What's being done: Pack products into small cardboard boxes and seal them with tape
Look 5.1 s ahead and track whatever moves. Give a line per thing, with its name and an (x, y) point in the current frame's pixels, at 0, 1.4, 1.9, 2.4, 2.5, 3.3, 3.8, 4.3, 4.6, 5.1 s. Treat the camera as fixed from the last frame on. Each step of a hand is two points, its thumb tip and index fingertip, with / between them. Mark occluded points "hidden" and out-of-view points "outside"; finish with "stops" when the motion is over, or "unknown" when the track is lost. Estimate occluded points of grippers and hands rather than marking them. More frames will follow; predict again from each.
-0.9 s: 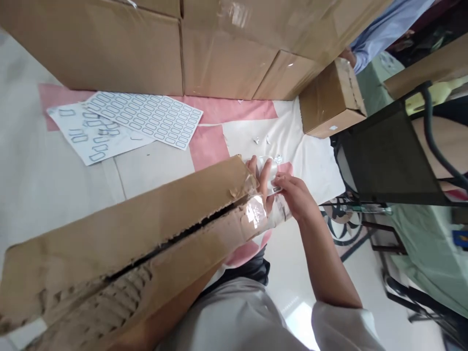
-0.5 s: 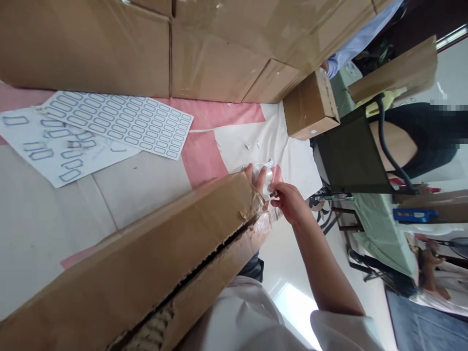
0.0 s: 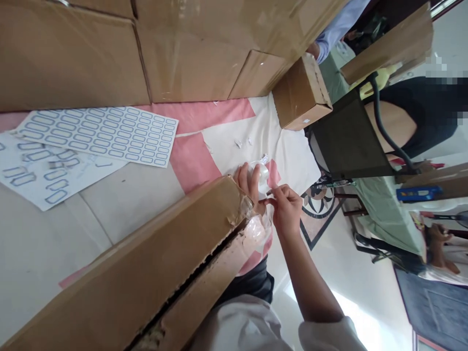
long cardboard box: (161, 273) (161, 273) (161, 273) (161, 273) (161, 273) (161, 273) (161, 273) (161, 273) (176, 254) (178, 259)
strip of clear tape: hidden hidden hidden hidden hidden (276, 205) (274, 213) (282, 223) outside (244, 255)
left hand: (265, 189)/(257, 166) (265, 190)/(258, 168) (261, 192)/(257, 169) (267, 198)/(269, 178) (273, 203)/(277, 187) (275, 212)/(277, 213) (276, 213)/(275, 212) (284, 244)/(282, 241) outside (247, 266)/(241, 264)
right hand: (273, 186)/(282, 206) (270, 196)/(276, 211) (270, 198)/(277, 212) (279, 201)/(279, 215) (278, 203)/(279, 216) (280, 214)/(270, 217) (278, 218)/(267, 220) (286, 211)/(271, 211) (269, 245)/(263, 221) (261, 242)/(232, 208)

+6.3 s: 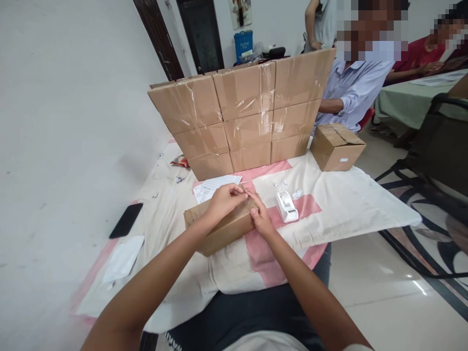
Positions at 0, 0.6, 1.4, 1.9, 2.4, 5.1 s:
long cardboard box: (221, 222) (220, 224) (207, 218) (207, 218) (207, 218) (200, 222)
strip of clear tape: (245, 198) (244, 200) (211, 240) stops
small white label sticker: hidden hidden hidden (286, 183) (285, 183) (238, 207)
left hand: (246, 196)/(244, 196) (241, 195)/(240, 197) (276, 261)/(279, 263) (280, 240)/(276, 243) (279, 226)/(281, 232) unknown
right hand: (251, 209)/(244, 192) (249, 209)/(242, 191) (308, 189)/(304, 190) (301, 192)/(296, 192) (290, 184)/(288, 185) (241, 210)/(237, 194)

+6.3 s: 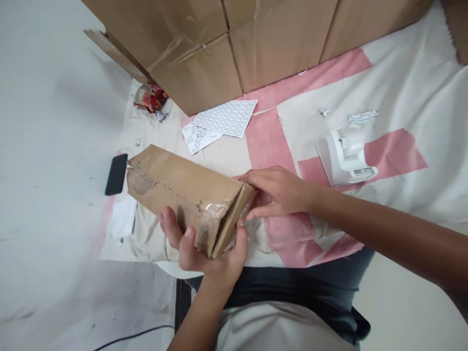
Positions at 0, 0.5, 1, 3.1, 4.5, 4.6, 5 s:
long cardboard box: (189, 198) (186, 194) hidden hidden outside stops
cardboard box with torn flaps: hidden hidden hidden (66, 32) (125, 169) (176, 252) (182, 251)
red snack packet: (150, 98) (150, 98) (150, 98) (125, 98) hidden hidden (226, 248)
right hand: (245, 217)/(240, 191) (244, 206)/(245, 189) unknown

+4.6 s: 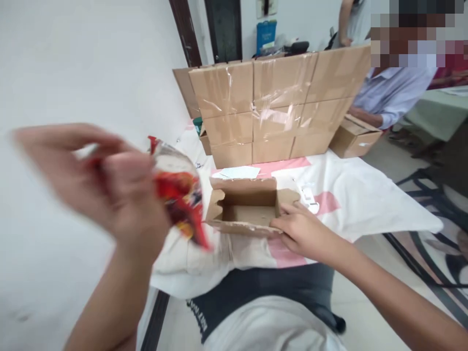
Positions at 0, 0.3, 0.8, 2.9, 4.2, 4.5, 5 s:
red snack packet: (172, 190) (268, 211) hidden hidden hidden hidden hidden
left hand: (170, 147)/(144, 139) (270, 203)/(262, 185) (256, 222)/(263, 215) (282, 227)/(293, 220) (310, 207)/(305, 186) (311, 210)/(308, 190) (319, 213)/(319, 212)
right hand: (279, 225)/(283, 235) (272, 232)/(271, 238) (266, 233)/(268, 241) (319, 193)/(317, 193) (310, 209)/(318, 214) (327, 210)/(325, 210) (331, 219)/(327, 207)

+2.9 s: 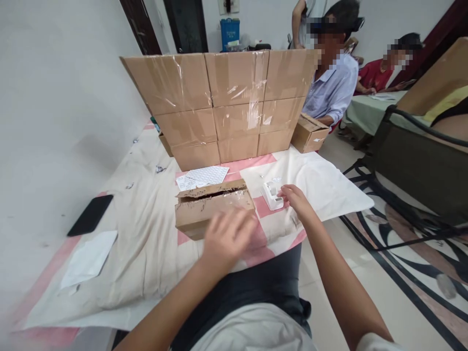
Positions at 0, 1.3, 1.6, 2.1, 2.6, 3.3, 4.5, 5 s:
strip of clear tape: hidden (279, 203) (282, 203) (284, 204) (284, 206) (261, 238) (180, 212) (181, 210)
left hand: (245, 227)/(255, 218) (276, 202)/(270, 181) (276, 204)/(272, 185) (283, 206)/(283, 206) (282, 204)/(285, 206) (257, 233)/(259, 236) (176, 210)/(176, 212) (176, 209)/(177, 210)
right hand: (281, 187)/(281, 187) (274, 204)/(282, 208) (289, 203)/(287, 203) (291, 211)/(290, 199) (315, 227)/(289, 195) (288, 208)/(286, 213) (244, 217)/(246, 283) outside

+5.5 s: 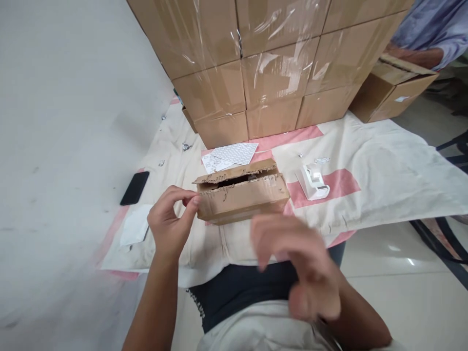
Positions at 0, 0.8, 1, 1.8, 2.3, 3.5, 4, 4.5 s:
cardboard box with torn flaps: (241, 192) (241, 192) (241, 192) (224, 176) (225, 177) (221, 171) (215, 173) (219, 173)
strip of clear tape: (200, 198) (194, 189) (189, 184) (189, 174) (188, 174) (189, 171) (190, 167) (189, 172)
left hand: (197, 195)/(197, 197) (192, 185)/(192, 186) (187, 181)/(186, 184) (191, 168)/(191, 167) (192, 166)/(189, 157) (189, 166)/(187, 162) (188, 162)/(195, 159) (179, 163)/(193, 160)

